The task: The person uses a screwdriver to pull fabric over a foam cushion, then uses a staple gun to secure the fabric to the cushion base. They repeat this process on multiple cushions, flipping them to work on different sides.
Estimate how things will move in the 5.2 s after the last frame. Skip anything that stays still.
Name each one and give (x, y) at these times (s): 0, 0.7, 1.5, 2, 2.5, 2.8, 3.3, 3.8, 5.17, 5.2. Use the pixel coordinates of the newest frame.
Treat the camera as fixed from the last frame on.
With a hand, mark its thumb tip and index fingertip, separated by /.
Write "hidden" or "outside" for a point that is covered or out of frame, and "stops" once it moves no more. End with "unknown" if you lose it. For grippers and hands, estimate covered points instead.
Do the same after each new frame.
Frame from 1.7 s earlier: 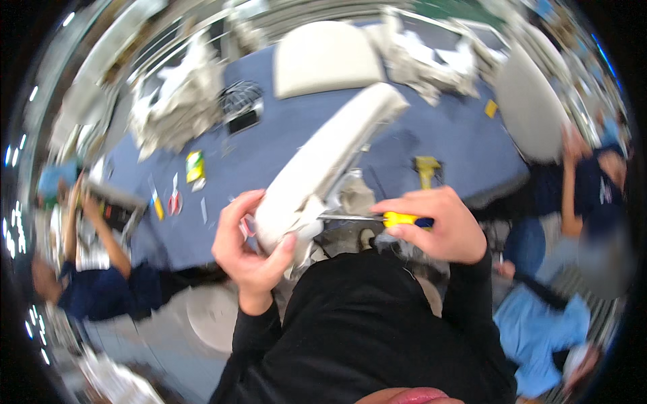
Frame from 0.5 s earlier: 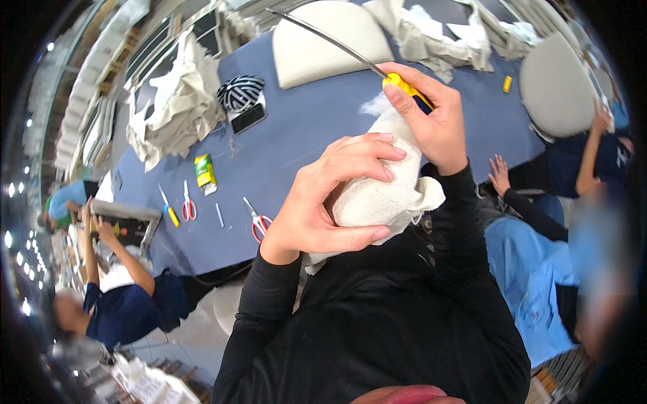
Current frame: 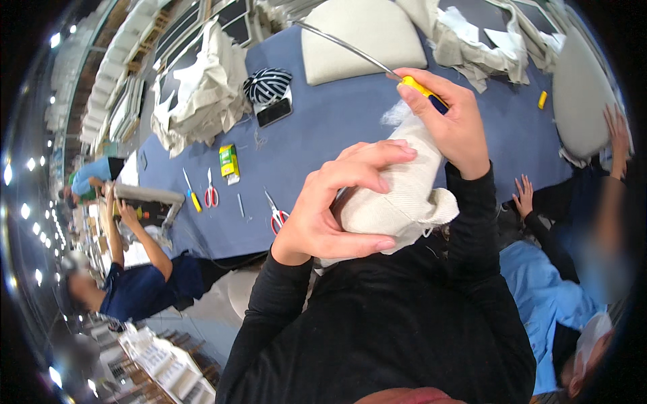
beige seat cushion with loose fabric cover: (394, 197) (393, 187) (377, 219) (377, 219) (377, 219) (377, 219) (377, 219) (384, 181) (383, 154) (386, 152)
yellow and blue handled screwdriver: (389, 73) (427, 87) (400, 85) (335, 44) (406, 78) (408, 77) (395, 73) (334, 52) (366, 122) (367, 118)
tuft of white stuffing: (396, 114) (417, 122) (377, 119) (458, 49) (439, 68) (432, 80) (445, 104) (392, 117) stops
left hand: (385, 244)/(378, 185) (367, 232)/(362, 152) (348, 145)/(386, 108) (342, 27)/(376, 15) (430, 86)/(422, 61) (423, 84)/(417, 75) (410, 72)/(393, 84) (342, 57)/(330, 59) (383, 133)/(367, 102) (378, 141)/(367, 108)
right hand: (400, 91)/(398, 77) (428, 101)/(432, 86) (396, 124)/(393, 92) (472, 72)/(470, 48) (454, 73)/(447, 61) (437, 78)/(431, 74) (453, 124)/(460, 105) (419, 228)/(430, 184) (404, 90)/(415, 80) (408, 86)/(420, 78)

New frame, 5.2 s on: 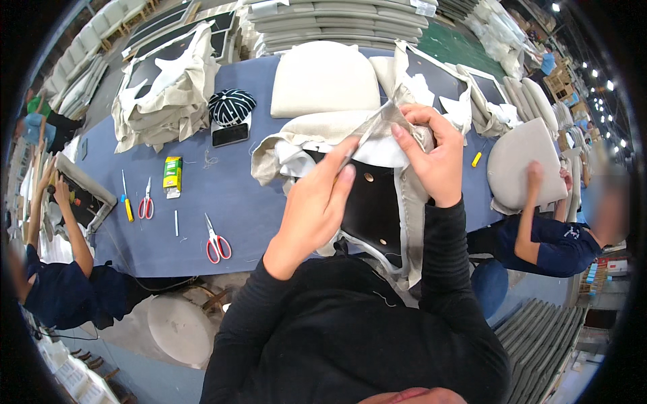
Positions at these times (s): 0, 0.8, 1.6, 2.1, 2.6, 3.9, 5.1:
beige seat cushion with loose fabric cover: (359, 182) (354, 177) (351, 188) (355, 199) (352, 201) (357, 208) (354, 210)
yellow and blue handled screwdriver: (354, 149) (344, 179) (338, 216) (328, 235) (327, 229) (315, 234) (297, 239)
left hand: (359, 170)/(355, 141) (343, 184)/(344, 171) (331, 223)/(333, 213) (315, 241)/(318, 229) (314, 235)/(315, 225) (313, 239)/(311, 228) (295, 243)/(294, 241)
right hand: (396, 130)/(406, 126) (410, 146)/(411, 140) (408, 221)/(411, 160) (398, 251)/(408, 199) (396, 250)/(402, 204) (393, 263)/(425, 196) (387, 255)/(414, 207)

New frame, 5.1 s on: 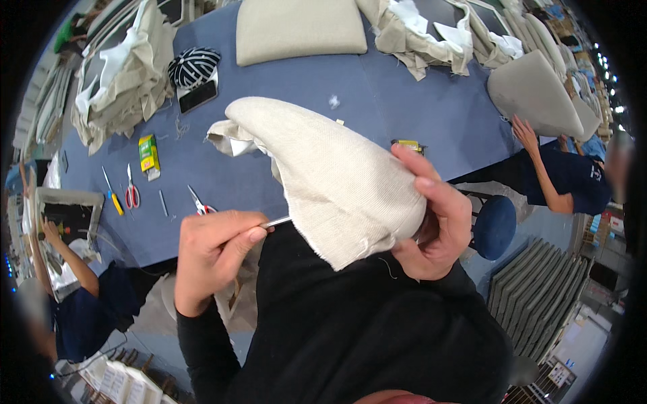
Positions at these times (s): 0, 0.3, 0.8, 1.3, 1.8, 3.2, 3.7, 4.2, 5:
beige seat cushion with loose fabric cover: (332, 177) (328, 158) (319, 174) (321, 172) (326, 188) (316, 177) (313, 218) (318, 184) (297, 170)
yellow and blue handled screwdriver: (266, 224) (290, 205) (288, 211) (278, 216) hidden (229, 274) (313, 110) (434, 119) (384, 87)
tuft of white stuffing: (334, 101) (334, 101) (334, 101) (334, 101) (334, 101) (334, 101) (334, 101) (334, 101) (322, 76)
left hand: (264, 231)/(263, 226) (285, 212)/(288, 211) (287, 215)/(283, 208) (278, 219)/(275, 214) (280, 239)/(273, 228) (217, 271)/(224, 263) (324, 123)/(327, 120) (342, 60)/(346, 51) (313, 81)/(317, 75)
right hand: (376, 241)/(411, 178) (380, 217)/(417, 142) (384, 230)/(406, 158) (380, 230)/(396, 160) (372, 243)/(392, 181) (373, 232)/(386, 150) (334, 142)/(330, 92) (419, 116)/(397, 104) (342, 93)/(326, 84)

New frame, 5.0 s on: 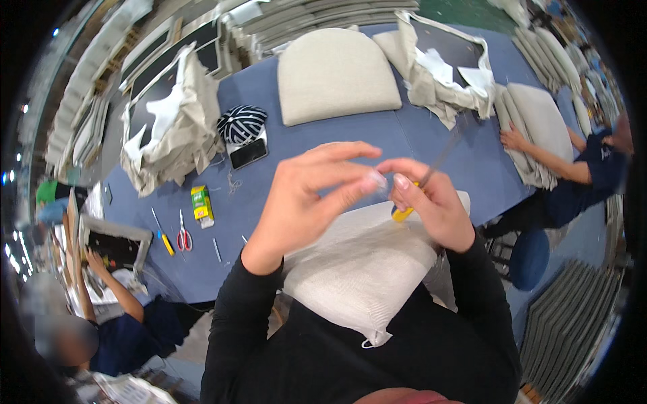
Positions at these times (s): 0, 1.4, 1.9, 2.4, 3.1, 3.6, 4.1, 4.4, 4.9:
beige seat cushion with loose fabric cover: (364, 263) (364, 263) (392, 253) (378, 219) (367, 208) (362, 212) (373, 229) (373, 239) (377, 245)
yellow and blue handled screwdriver: (423, 182) (422, 118) (387, 151) (411, 175) (369, 220) (369, 218) (349, 270) (335, 282) (319, 302)
tuft of white stuffing: (376, 183) (411, 149) (398, 159) hidden hidden hidden hidden hidden hidden
left hand: (368, 182)/(370, 173) (411, 148)/(396, 135) (390, 166)/(375, 154) (408, 196)/(401, 182) (362, 244)/(352, 228) (359, 243)/(354, 219) (339, 289)/(334, 265) (331, 302)/(324, 275) (319, 316)/(311, 291)
right hand: (391, 192)/(377, 178) (414, 259)/(420, 193) (415, 262)/(432, 241) (434, 151)/(436, 157) (437, 146)/(442, 141) (432, 178)/(433, 160) (437, 278)/(448, 219) (417, 289)/(435, 237) (415, 296)/(439, 241)

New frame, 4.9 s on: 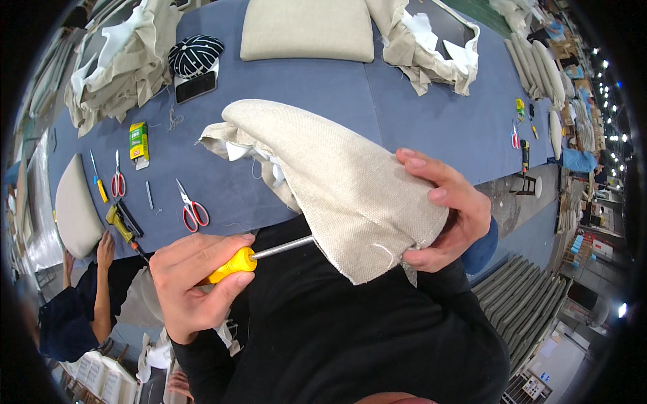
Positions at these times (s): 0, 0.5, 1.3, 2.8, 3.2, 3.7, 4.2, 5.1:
beige seat cushion with loose fabric cover: (339, 184) (346, 174) (340, 149) (331, 186) (312, 175) (267, 216) stops
yellow and blue handled screwdriver: (255, 257) (272, 227) (232, 192) hidden (250, 157) stops
beige upholstered seat cushion: (307, 28) (307, 28) (307, 28) (298, 16) (260, 24) (186, 236) (168, 241) (151, 250)
left hand: (253, 275)/(244, 239) (270, 254)/(261, 205) (234, 203)/(234, 200) (271, 28)/(269, 37) (251, 40)/(237, 29) (207, 225)/(175, 202) outside outside
right hand: (382, 258)/(428, 186) (401, 250)/(450, 176) (424, 156)/(441, 80) (424, 187)/(412, 137) (405, 169)/(371, 150) (305, 228)/(248, 196) (188, 183)/(121, 137) (177, 201)/(118, 169)

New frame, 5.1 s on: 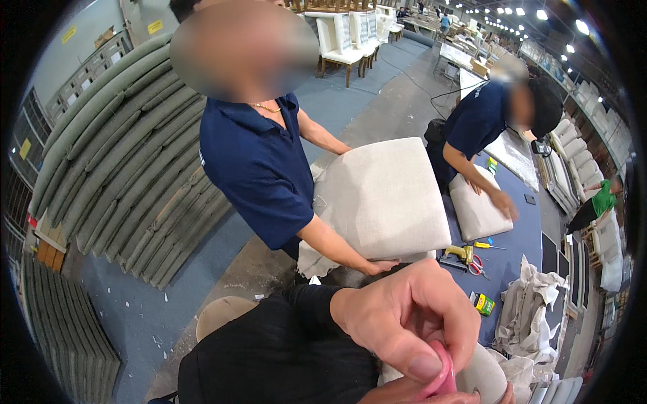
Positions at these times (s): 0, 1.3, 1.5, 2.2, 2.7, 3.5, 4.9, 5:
beige seat cushion with loose fabric cover: (389, 376) (389, 376) (389, 376) (389, 376) (389, 376) (418, 382) outside outside
beige upholstered seat cushion: (480, 376) (520, 270) (522, 256) (461, 272) (509, 305) hidden hidden hidden
left hand: (412, 380)/(440, 376) (435, 253)/(440, 243) (375, 178)/(391, 154) (431, 297)/(471, 284) (419, 322)/(431, 310) (312, 105)/(304, 77) outside outside

